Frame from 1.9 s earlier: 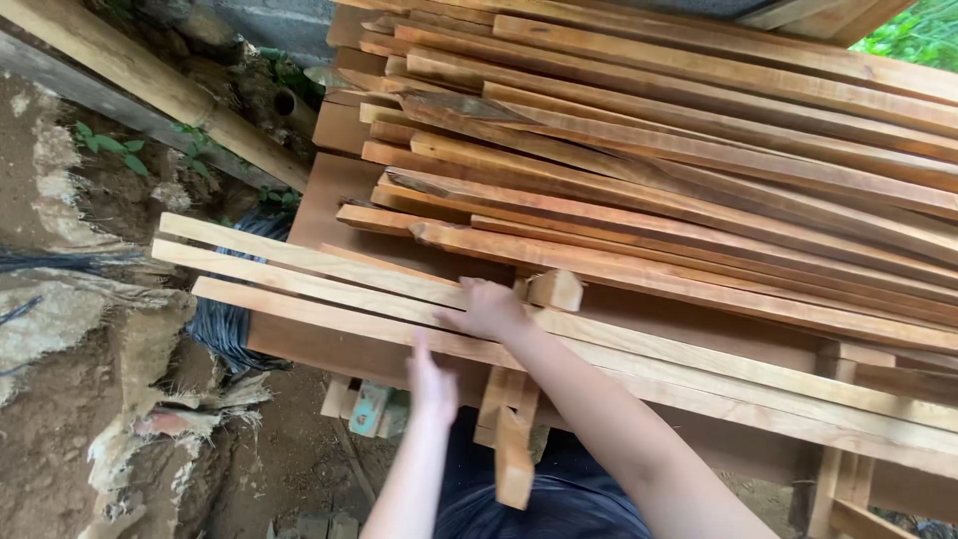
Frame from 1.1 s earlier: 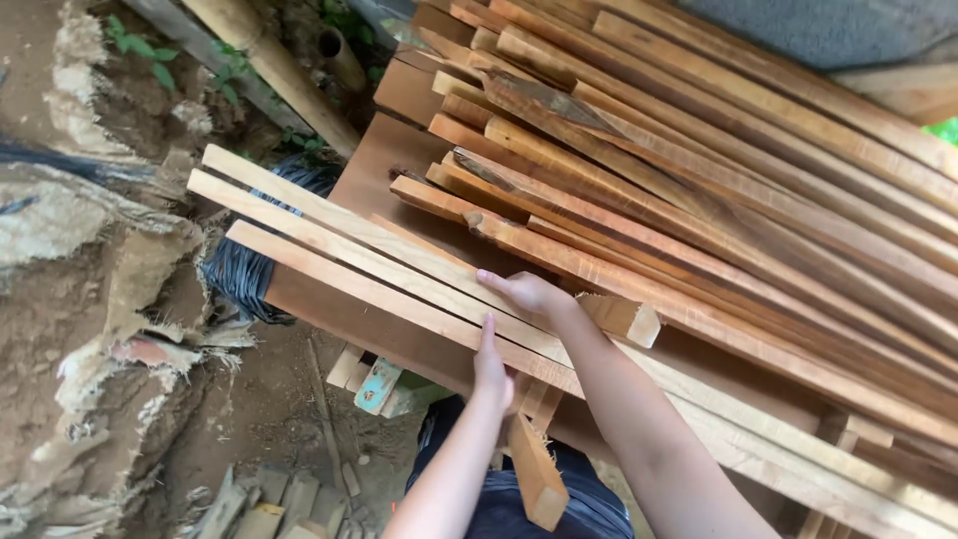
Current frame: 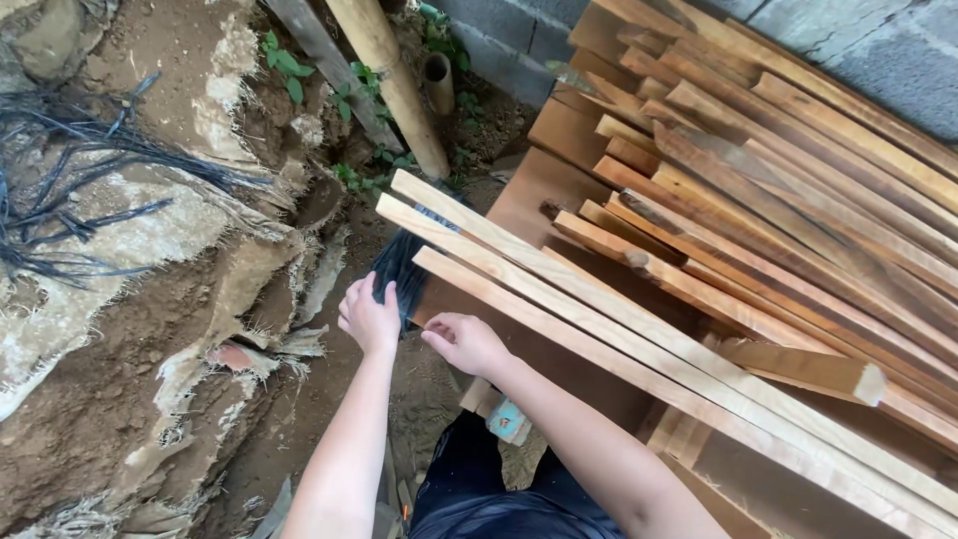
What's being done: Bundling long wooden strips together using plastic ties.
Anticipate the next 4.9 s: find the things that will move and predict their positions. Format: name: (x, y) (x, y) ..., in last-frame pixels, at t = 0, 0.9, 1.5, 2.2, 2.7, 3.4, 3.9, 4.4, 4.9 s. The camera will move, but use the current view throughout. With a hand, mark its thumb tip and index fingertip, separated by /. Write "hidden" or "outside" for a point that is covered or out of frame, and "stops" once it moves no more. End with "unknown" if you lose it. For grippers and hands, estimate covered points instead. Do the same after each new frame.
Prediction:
black plastic tie strand: hidden hidden (417, 276) (422, 284) (426, 284) (481, 243) (429, 279) (402, 267) (348, 256)
left hand: (394, 284)/(376, 273) (417, 298)/(406, 282) (415, 288)/(426, 283) (418, 285)/(428, 280) (425, 287)/(427, 283) (428, 294)/(409, 283) (379, 243)/(380, 241) (395, 244)/(371, 234) (351, 236)/(346, 225)
right hand: (429, 339)/(429, 333) (433, 291)/(421, 289) (425, 301)/(419, 294) (421, 277)/(426, 284) (429, 300)/(428, 293) (589, 258)/(583, 253) (543, 321)/(532, 326) (476, 311)/(473, 263) (405, 270)/(400, 260)

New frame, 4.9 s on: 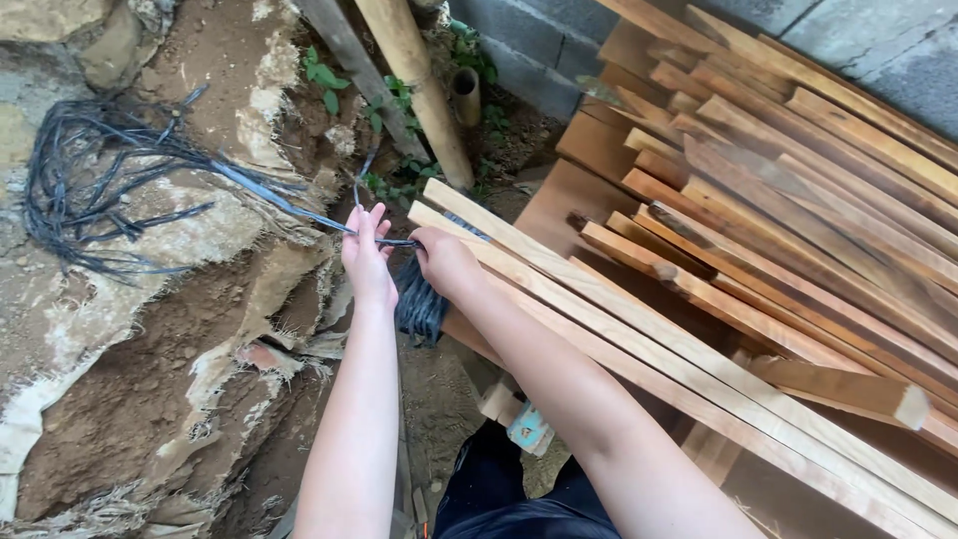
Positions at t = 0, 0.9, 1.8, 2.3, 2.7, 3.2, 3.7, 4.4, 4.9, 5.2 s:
bundle of long pale wooden strips: (711, 395) (711, 395) (711, 395) (711, 395) (711, 395) (711, 395) (711, 395) (720, 397) (720, 400) (759, 423)
black plastic tie strand: (359, 235) (590, 322) (643, 292) (661, 364) (661, 373) (664, 386) (638, 342) (646, 349) (625, 345) (638, 369)
left hand: (362, 212)/(358, 203) (577, 270)/(608, 283) (586, 375)/(576, 365) (578, 351)/(580, 343) (588, 356)/(597, 350) (608, 375)/(596, 376) (621, 368)/(613, 374) (631, 367)/(623, 378) (612, 385)/(600, 391) (649, 448)/(653, 432)
right hand: (416, 252)/(411, 241) (613, 341)/(614, 364) (649, 293)/(639, 292) (638, 281)/(641, 301) (632, 285)/(640, 302) (718, 394)/(693, 365) (664, 300)/(665, 305) (656, 316)/(655, 325) (667, 306)/(666, 326) (686, 308)/(696, 312)

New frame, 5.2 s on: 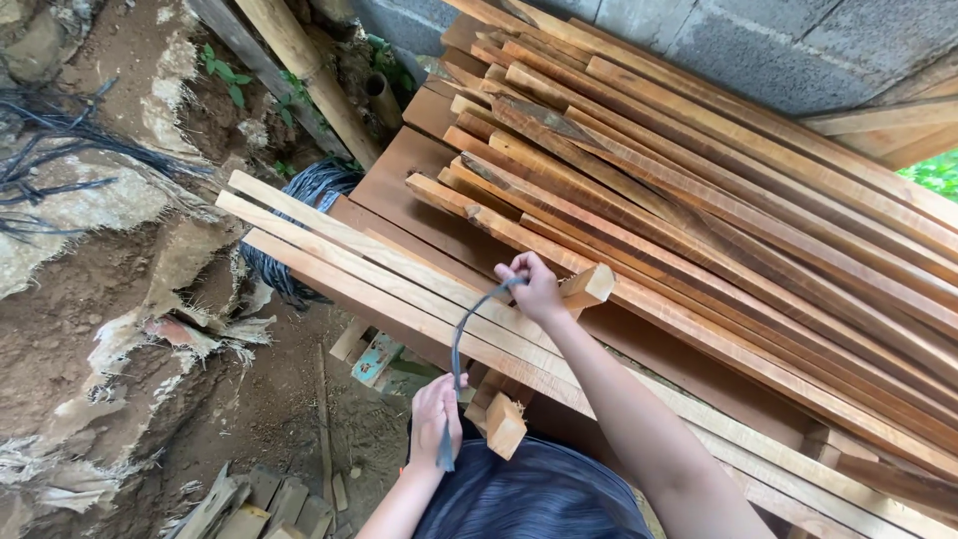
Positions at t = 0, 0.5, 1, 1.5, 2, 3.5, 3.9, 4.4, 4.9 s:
black plastic tie strand: (461, 326) (497, 290) (487, 291) (501, 289) (502, 303) (496, 283) (510, 295) (491, 297) (480, 304)
left hand: (452, 391)/(466, 380) (508, 300)/(517, 301) (488, 284)/(508, 299) (514, 289)/(519, 324) (536, 272)/(517, 289) (485, 311)/(489, 307) (494, 325)/(496, 321) (498, 306)/(502, 304) (486, 295)/(484, 294)
right hand: (501, 270)/(512, 273) (475, 241)/(479, 262) (497, 309)/(492, 302) (507, 297)/(500, 298) (498, 310)/(497, 313) (509, 278)/(501, 292) (507, 278)/(498, 284) (508, 304)/(494, 293) (493, 319)/(492, 318)

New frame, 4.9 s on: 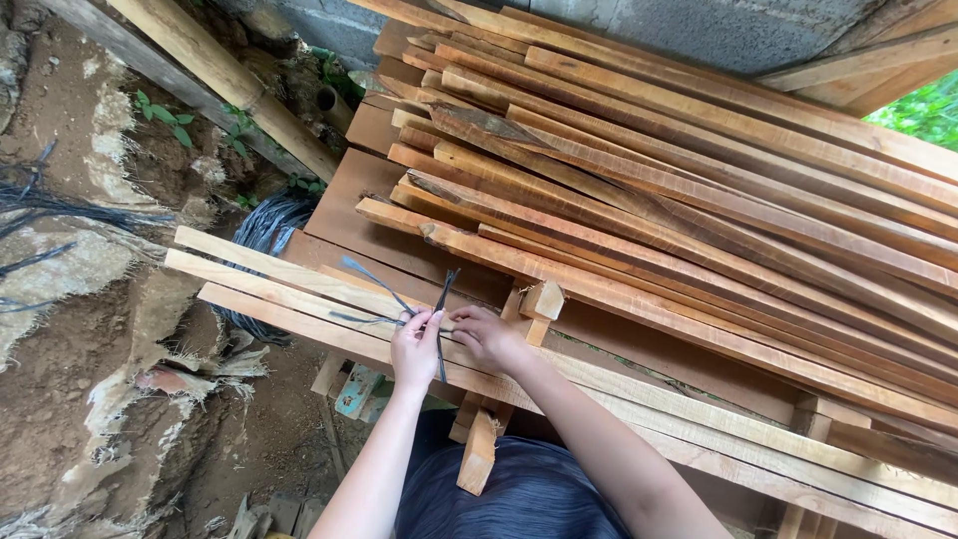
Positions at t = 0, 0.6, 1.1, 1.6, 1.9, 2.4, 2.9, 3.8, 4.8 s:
black plastic tie strand: (439, 325) (454, 312) (458, 315) (458, 316) (455, 317) (453, 324) (455, 327) (461, 328) (453, 333)
left hand: (443, 314)/(442, 313) (458, 321)/(458, 320) (473, 299)/(463, 300) (463, 323)/(456, 319) (456, 318)/(457, 322) (456, 328)/(455, 329) (453, 323)/(454, 322) (451, 346)/(449, 371) (442, 365)/(448, 375)
right hand: (454, 338)/(454, 336) (459, 308)/(456, 316) (465, 315)/(459, 326) (466, 301)/(459, 315) (460, 304)/(472, 301) (463, 322)/(455, 320) (462, 329)/(457, 320) (472, 296)/(472, 308) (468, 297)/(468, 312)

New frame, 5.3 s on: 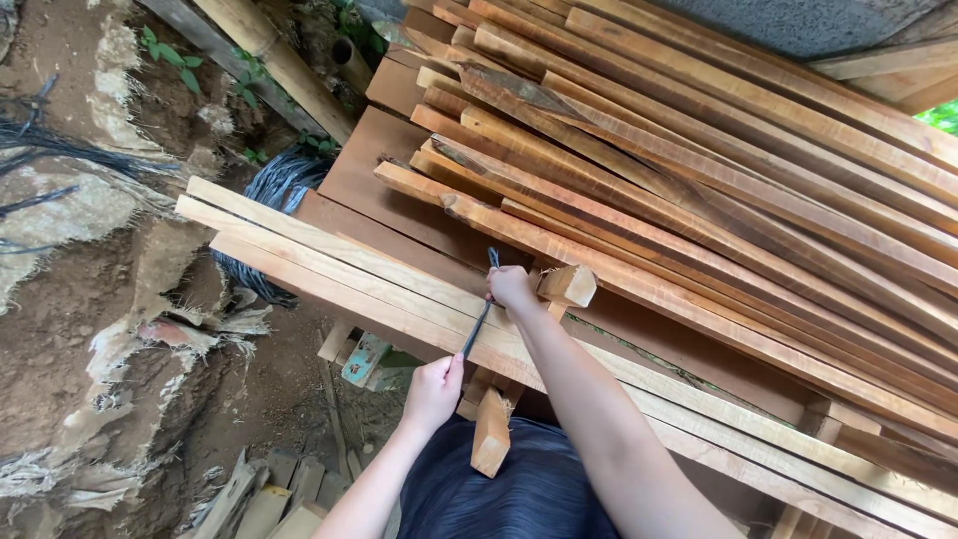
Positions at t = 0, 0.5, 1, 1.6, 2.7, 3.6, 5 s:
bundle of long pale wooden strips: (551, 365) (551, 365) (551, 365) (551, 365) (538, 341) (545, 348) (552, 356)
black plastic tie strand: (481, 320) (477, 314) (478, 309) (482, 299) (472, 311) (477, 298) (485, 306)
left hand: (460, 356)/(450, 391) (468, 341)/(470, 360) (464, 303)/(464, 314) (478, 304)/(474, 321) (476, 304)/(467, 330) (484, 301)/(482, 330) (438, 341)/(446, 379)
right hand: (494, 267)/(487, 279) (487, 268)/(480, 282) (496, 267)/(483, 276) (498, 258)/(488, 263) (495, 263)/(488, 266) (476, 255)/(474, 270) (489, 264)/(482, 274)

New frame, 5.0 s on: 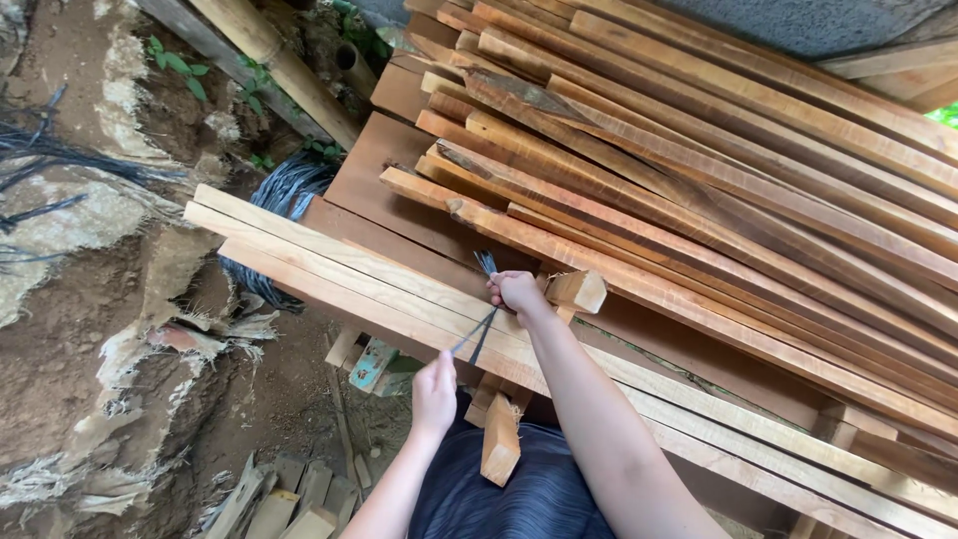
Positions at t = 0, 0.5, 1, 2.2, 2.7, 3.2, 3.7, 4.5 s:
left hand: (444, 353)/(452, 391) (416, 346)/(419, 356) (493, 225)/(494, 222) (478, 301)/(478, 303) (480, 303)/(479, 303) (471, 306)/(471, 306) (461, 277)/(459, 276) (494, 296)/(489, 295)
right hand: (494, 274)/(488, 283) (492, 275)/(489, 278) (482, 293)/(483, 309) (489, 306)/(484, 295) (496, 311)/(496, 322) (492, 311)/(500, 314) (497, 325)/(507, 332) (499, 264)/(490, 278)

